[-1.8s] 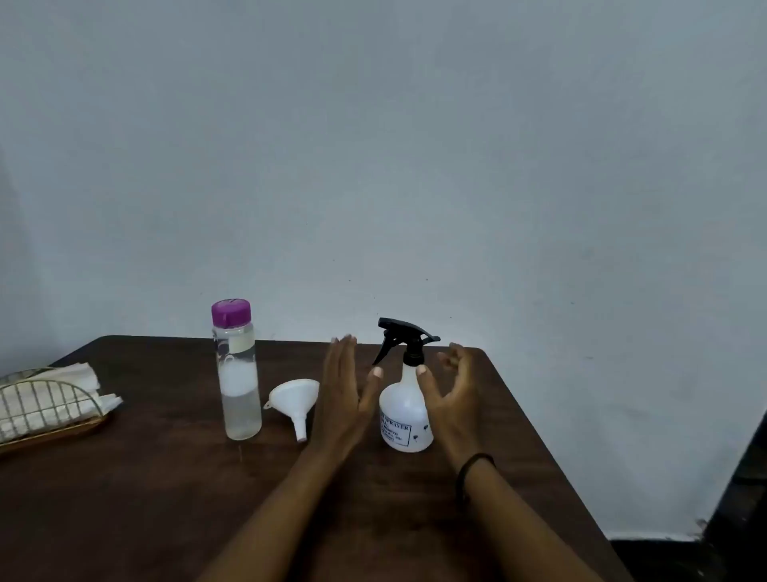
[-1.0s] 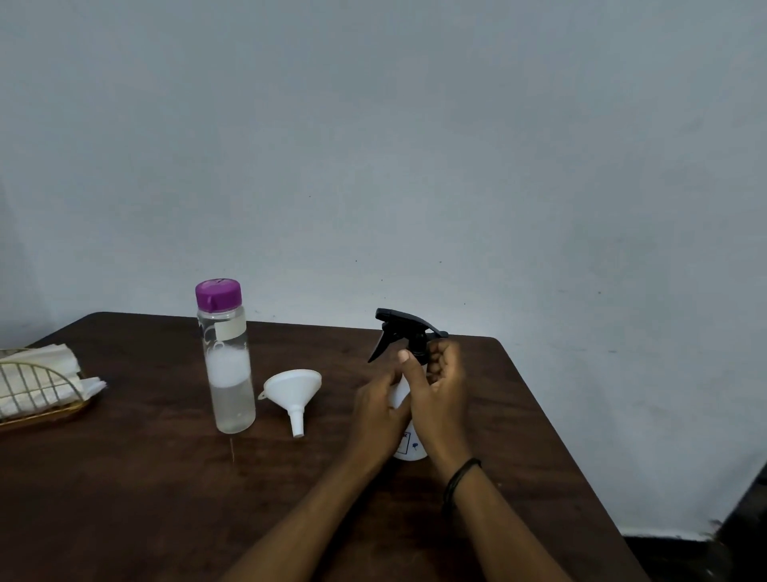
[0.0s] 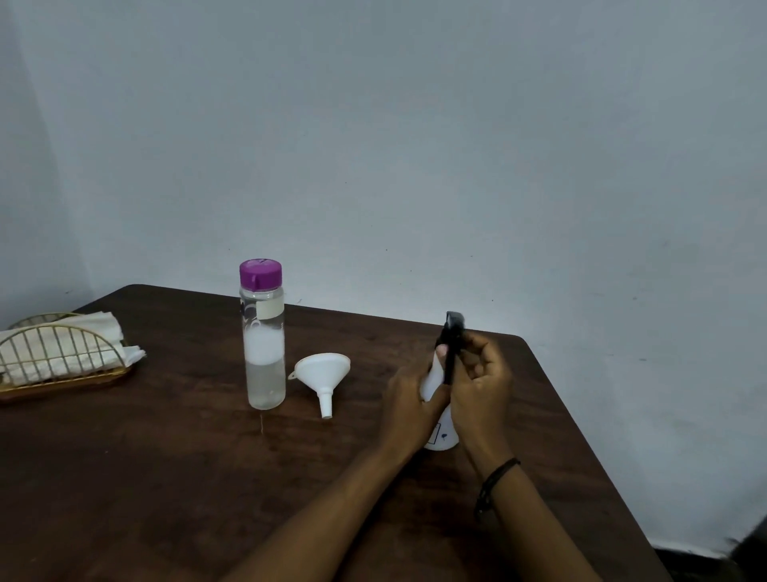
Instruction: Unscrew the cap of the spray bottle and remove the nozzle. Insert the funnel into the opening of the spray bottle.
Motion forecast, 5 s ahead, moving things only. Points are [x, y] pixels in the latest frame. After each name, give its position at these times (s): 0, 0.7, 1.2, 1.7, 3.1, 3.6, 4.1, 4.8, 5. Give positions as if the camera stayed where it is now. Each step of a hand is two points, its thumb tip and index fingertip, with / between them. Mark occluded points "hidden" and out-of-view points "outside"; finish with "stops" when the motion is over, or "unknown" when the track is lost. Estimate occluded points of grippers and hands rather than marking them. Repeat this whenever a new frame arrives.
black spray nozzle with dip tube: [453, 332] [463, 331] [463, 328] [465, 328] [457, 321] [461, 323] [503, 275] [549, 255] [502, 348]
left hand: [448, 368]/[446, 375] [447, 372]/[447, 377] [449, 370]/[450, 377] [448, 373]/[445, 368] [441, 374]/[448, 367] [445, 378]/[446, 374] [461, 377]/[440, 379] stops
right hand: [441, 349]/[454, 335] [450, 347]/[451, 339] [442, 342]/[449, 339] [443, 343]/[449, 339] [431, 340]/[447, 339] [443, 342]/[454, 338] [474, 291]/[489, 280] [522, 285]/[549, 283] [505, 380]/[521, 368]

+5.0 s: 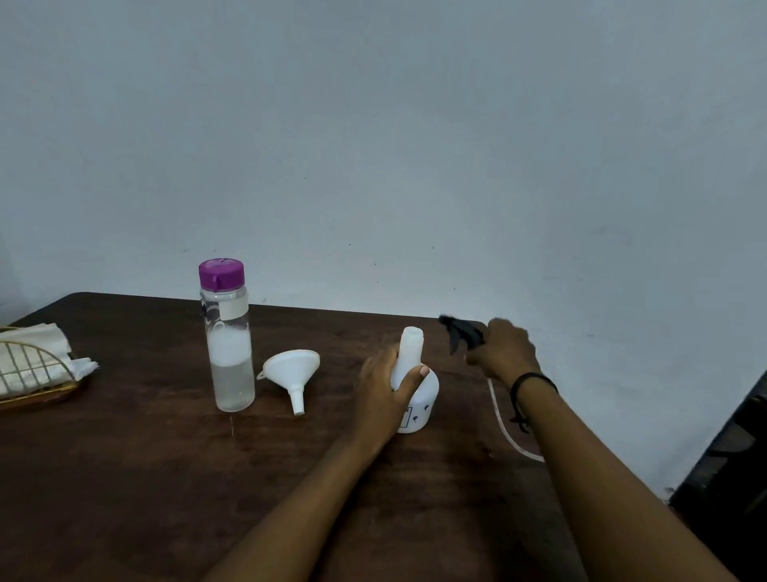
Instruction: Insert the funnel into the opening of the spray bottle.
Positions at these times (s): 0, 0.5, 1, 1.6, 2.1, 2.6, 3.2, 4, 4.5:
black spray nozzle with dip tube: [465, 332] [457, 378] [464, 378] [472, 379] stops
white plastic funnel: [291, 372] [291, 372] [291, 372] [291, 372] [300, 365] [333, 344] [407, 277] [425, 286] [432, 287]
left hand: [422, 363]/[404, 371] [423, 366]/[407, 366] [368, 326]/[354, 310] [284, 380]/[273, 339] [278, 370]/[276, 337] [272, 337]/[294, 343] [363, 266]/[368, 291] [393, 262]/[398, 286] [401, 265]/[405, 287]
right hand: [469, 362]/[483, 349] [462, 395]/[483, 379] [406, 301]/[410, 298] [290, 383]/[314, 366] [288, 377]/[321, 348] [337, 363]/[364, 311] [406, 311]/[443, 259] [419, 310]/[456, 270] [421, 316]/[458, 275]

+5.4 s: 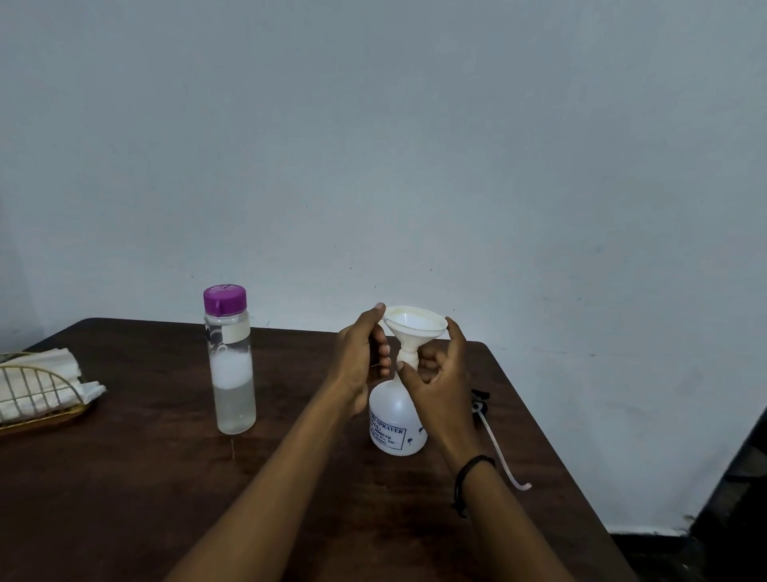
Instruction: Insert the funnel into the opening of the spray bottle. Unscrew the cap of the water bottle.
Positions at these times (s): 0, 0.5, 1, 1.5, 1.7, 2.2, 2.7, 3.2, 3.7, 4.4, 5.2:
clear water bottle: [231, 373] [231, 373] [231, 373] [231, 373] [221, 367] [235, 374] [248, 377] [262, 385] stops
purple bottle cap: [225, 299] [225, 299] [225, 299] [225, 299] [220, 300] [229, 303] [246, 309] [259, 311] stops
left hand: [385, 306]/[381, 342] [369, 312]/[374, 353] [303, 333]/[309, 356] [218, 325]/[214, 310] [224, 329]/[199, 296] [244, 339]/[221, 306] [265, 341]/[234, 302] [270, 352]/[245, 308] [276, 354]/[251, 307] [274, 357]/[235, 304] [276, 354]/[237, 307]
right hand: [399, 363]/[443, 316] [400, 359]/[449, 319] [361, 367]/[376, 336] [247, 331]/[250, 298] [214, 316]/[225, 281] [201, 313]/[227, 291] [239, 319]/[255, 294] [248, 317]/[267, 280] [234, 305]/[272, 272] [248, 308]/[266, 277] [248, 308]/[282, 271]

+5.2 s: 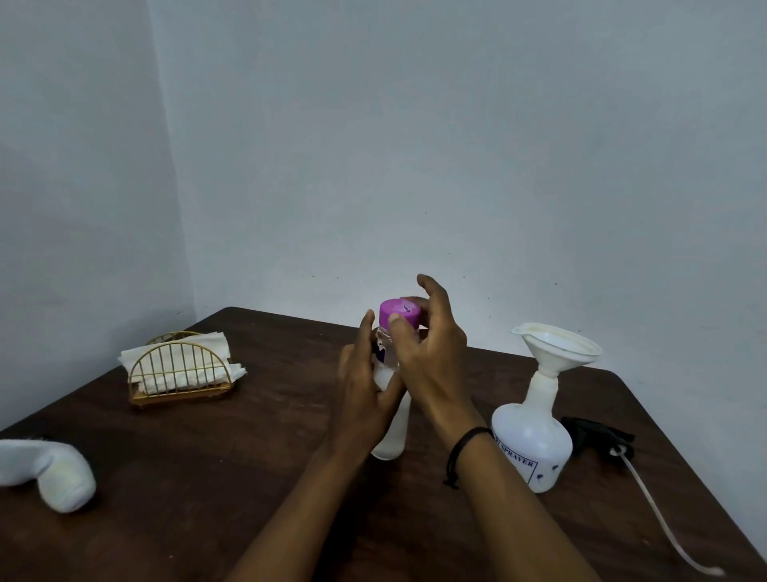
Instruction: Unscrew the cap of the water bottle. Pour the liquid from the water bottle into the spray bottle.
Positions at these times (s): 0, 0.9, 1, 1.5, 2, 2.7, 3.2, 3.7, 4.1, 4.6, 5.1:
clear water bottle: [391, 389] [391, 392] [391, 391] [391, 386] [388, 385] [389, 389] [447, 416] [640, 402] [693, 417] [714, 411] [719, 396]
purple bottle cap: [400, 314] [400, 313] [397, 310] [452, 302] [412, 397] [410, 411] stops
left hand: [408, 361]/[370, 310] [409, 361]/[386, 318] [407, 361]/[384, 317] [408, 356]/[382, 320] [406, 357]/[378, 322] [370, 346]/[390, 348] [431, 355]/[447, 374] [487, 307]/[488, 318] [517, 308]/[518, 346] [512, 328]/[520, 348] [511, 331]/[514, 349]
right hand: [388, 312]/[417, 278] [376, 315]/[411, 283] [377, 317]/[410, 286] [443, 301]/[457, 292] [396, 402]/[409, 394] [384, 364]/[395, 332] [432, 388]/[455, 346] [605, 357]/[650, 306] [645, 378]/[671, 338] [644, 383]/[660, 363] [645, 382]/[656, 353]

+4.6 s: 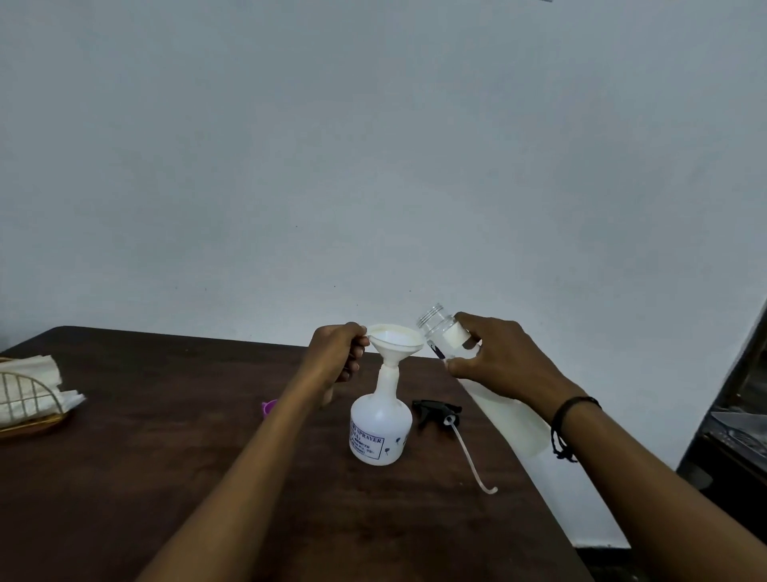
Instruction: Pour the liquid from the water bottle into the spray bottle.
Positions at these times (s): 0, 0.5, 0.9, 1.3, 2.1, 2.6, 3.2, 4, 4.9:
clear water bottle: [488, 378] [490, 367] [497, 367] [495, 361] [494, 358] [494, 355] [495, 349] [496, 346] [494, 343]
right hand: [447, 363]/[458, 348] [447, 363]/[455, 341] [453, 358]/[457, 331] [451, 357]/[456, 333] [450, 356]/[456, 332] [447, 356]/[454, 329] [452, 349]/[459, 325] [454, 346]/[460, 321] [450, 344]/[453, 317]

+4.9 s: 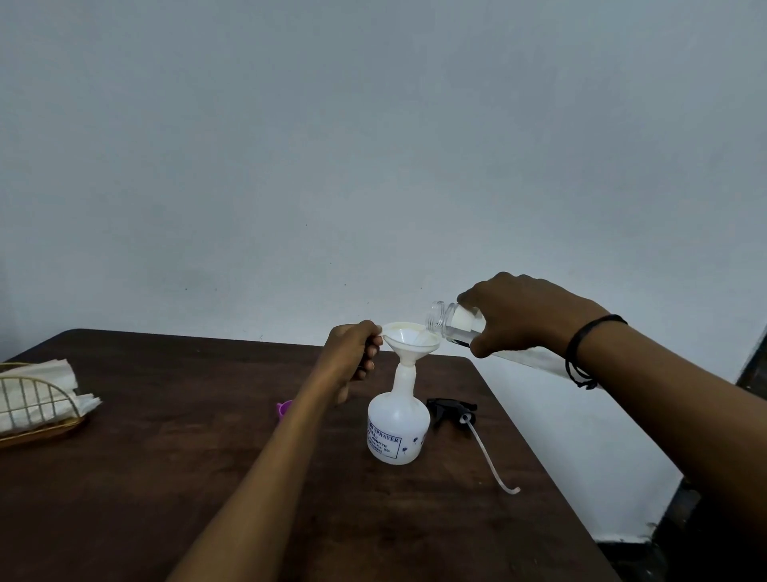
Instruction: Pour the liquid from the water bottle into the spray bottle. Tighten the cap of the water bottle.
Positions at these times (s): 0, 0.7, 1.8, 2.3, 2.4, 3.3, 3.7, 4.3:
clear water bottle: [516, 341] [518, 337] [523, 314] [509, 295] [504, 291] [479, 361] [406, 391] [346, 405]
purple bottle cap: [284, 408] [284, 408] [284, 408] [284, 408] [284, 408] [284, 408] [299, 418] [312, 359]
left hand: [377, 329]/[379, 343] [377, 329]/[379, 343] [379, 328]/[381, 344] [380, 328]/[380, 346] [380, 328]/[380, 345] [357, 320]/[358, 347] [327, 406]/[301, 383] [318, 373]/[306, 368]
right hand: [471, 342]/[473, 315] [474, 339]/[474, 312] [474, 325]/[454, 299] [484, 318]/[446, 300] [492, 320]/[453, 303] [464, 359]/[460, 315] [390, 370]/[412, 328] [331, 391]/[361, 353]

